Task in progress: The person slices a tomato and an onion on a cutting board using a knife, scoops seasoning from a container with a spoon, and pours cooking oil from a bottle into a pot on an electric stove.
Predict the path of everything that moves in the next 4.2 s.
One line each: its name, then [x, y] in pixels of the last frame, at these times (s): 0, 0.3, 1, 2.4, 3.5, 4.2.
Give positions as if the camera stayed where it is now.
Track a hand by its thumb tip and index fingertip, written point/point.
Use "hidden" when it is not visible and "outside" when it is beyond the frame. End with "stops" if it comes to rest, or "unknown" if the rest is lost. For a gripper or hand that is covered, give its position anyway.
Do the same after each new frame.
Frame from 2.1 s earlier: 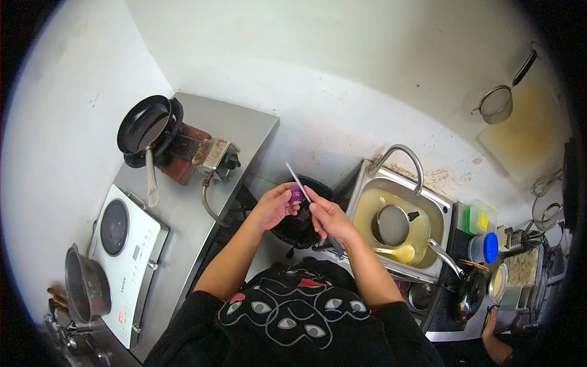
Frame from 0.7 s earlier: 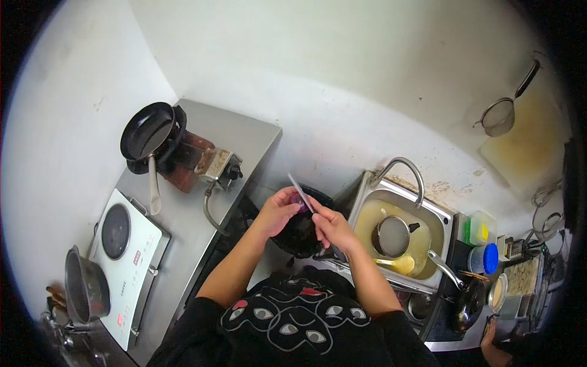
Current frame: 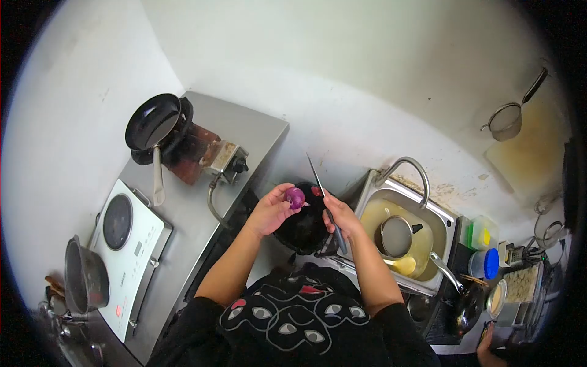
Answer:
kitchen knife: [326, 200] [318, 202] [316, 197] [331, 195] [318, 228] outside
peeled red onion: [294, 197] [288, 199] [288, 196] [299, 198] [291, 236] outside
left hand: [289, 205]/[294, 187] [284, 205]/[287, 189] [285, 202]/[286, 189] [290, 202]/[298, 186] [283, 234]/[295, 224] [384, 362]/[394, 359]
right hand: [324, 198]/[320, 191] [315, 196]/[313, 205] [314, 193]/[311, 188] [333, 192]/[323, 187] [316, 237]/[322, 226] outside

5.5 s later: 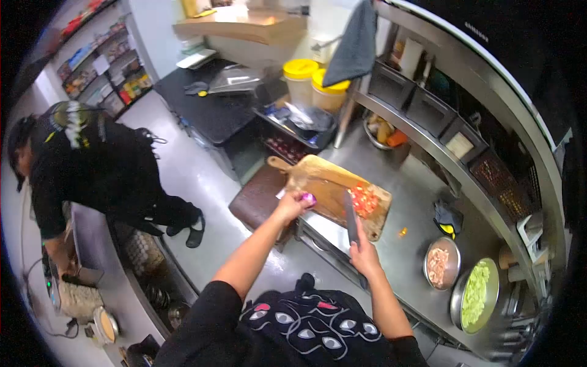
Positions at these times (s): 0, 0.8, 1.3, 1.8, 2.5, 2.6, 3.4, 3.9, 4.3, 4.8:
kitchen knife: [352, 228] [328, 199] [325, 195] [324, 205] [341, 221] [341, 219] [335, 213] stops
peeled red onion: [308, 198] [317, 186] [317, 187] [333, 184] [326, 190] [326, 187] [326, 193] stops
red onion half: hidden hidden hidden [318, 187] [314, 168] stops
left hand: [312, 200]/[311, 196] [319, 187]/[314, 185] [318, 186]/[314, 186] [322, 189]/[314, 184] [325, 194]/[329, 188] [325, 191]/[332, 183] [323, 195]/[328, 187] [321, 194]/[323, 188] stops
right hand: [353, 246]/[360, 219] [331, 225]/[333, 198] [327, 221]/[329, 194] [326, 217]/[329, 193] [344, 236]/[347, 214] [344, 235]/[348, 211] [336, 231]/[341, 205] stops

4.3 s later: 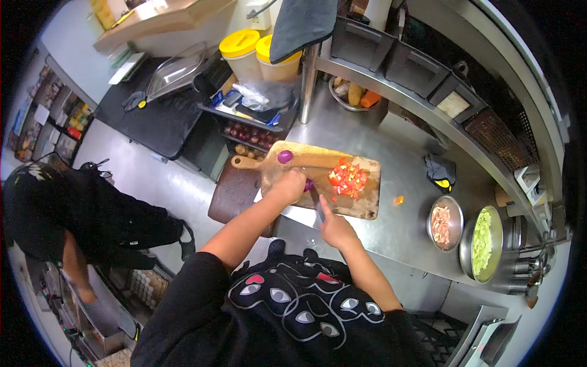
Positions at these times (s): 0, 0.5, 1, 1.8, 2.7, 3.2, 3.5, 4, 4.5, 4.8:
kitchen knife: [320, 209] [321, 207] [318, 202] [314, 201] [313, 198] [310, 198] [309, 195] stops
right hand: [325, 226]/[325, 196] [327, 226]/[325, 195] [323, 227]/[320, 197] [321, 227]/[318, 197] [320, 222]/[315, 193] [317, 221]/[313, 192] [317, 218]/[311, 190] [315, 218]/[309, 190] [317, 222]/[311, 193] [317, 216]/[312, 186]

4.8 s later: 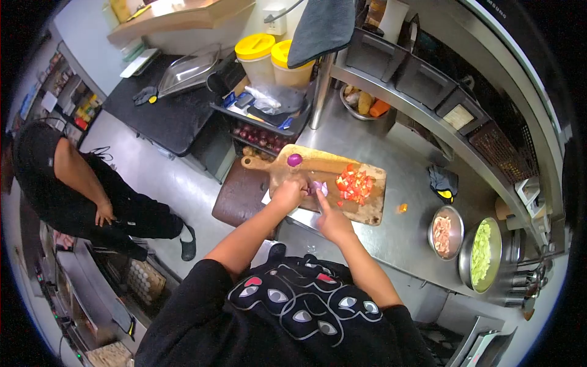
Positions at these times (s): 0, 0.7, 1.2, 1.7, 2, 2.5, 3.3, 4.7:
kitchen knife: [317, 195] [335, 218] [341, 217] [340, 206] [340, 201] [334, 205] [330, 200] [330, 195]
left hand: [303, 194]/[304, 189] [309, 187]/[327, 184] [308, 190]/[322, 185] [319, 200]/[321, 181] [321, 199]/[321, 183] [320, 195]/[317, 189] [320, 192]/[316, 185] [315, 188]/[314, 184]
right hand: [324, 219]/[320, 189] [341, 239]/[345, 212] [346, 240]/[350, 214] [343, 229]/[342, 203] [339, 227]/[342, 200] [336, 227]/[339, 201] [333, 221]/[335, 195] [335, 221]/[333, 196]

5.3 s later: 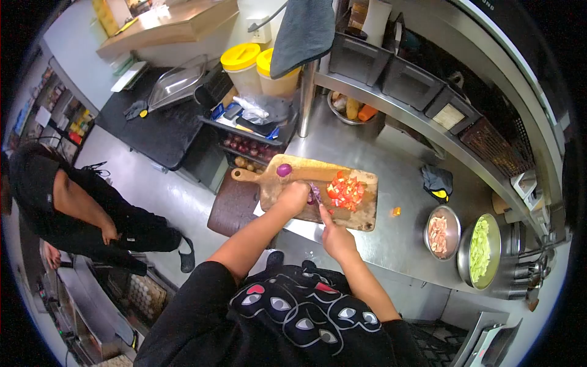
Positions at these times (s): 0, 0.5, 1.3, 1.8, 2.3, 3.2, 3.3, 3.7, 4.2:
kitchen knife: [319, 206] [317, 205] [314, 205] [316, 207] [316, 207] [320, 218] [319, 219] [321, 214] [335, 223]
left hand: [303, 195]/[304, 195] [302, 193]/[302, 194] [301, 195]/[302, 195] [301, 196]/[301, 195] [295, 198]/[295, 196] [304, 215]/[323, 206] [307, 215]/[326, 208] [303, 208]/[322, 201] [290, 180]/[301, 169]
right hand: [327, 231]/[324, 206] [325, 222]/[321, 197] [323, 220]/[317, 197] [324, 230]/[318, 206] [324, 226]/[319, 202] [332, 226]/[334, 212] [332, 224]/[334, 212] [330, 227]/[338, 211] [346, 243]/[353, 230]

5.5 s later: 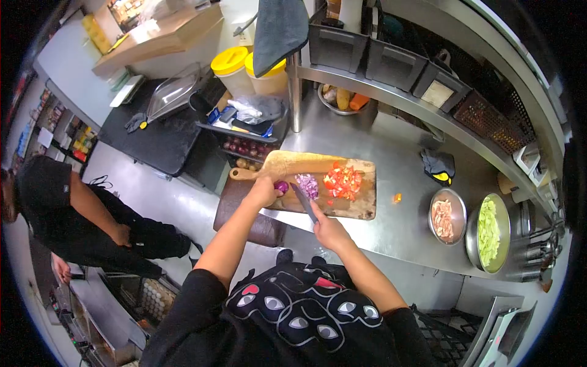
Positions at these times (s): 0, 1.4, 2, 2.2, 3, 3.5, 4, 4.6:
kitchen knife: [307, 206] [300, 200] [298, 199] [299, 200] [297, 201] [296, 200] [298, 207] [295, 202]
right hand: [317, 227]/[314, 201] [314, 223]/[306, 199] [314, 222]/[305, 198] [313, 224]/[305, 201] [315, 224]/[302, 201] [314, 221]/[301, 198] [318, 227]/[306, 205] [311, 224]/[299, 200]

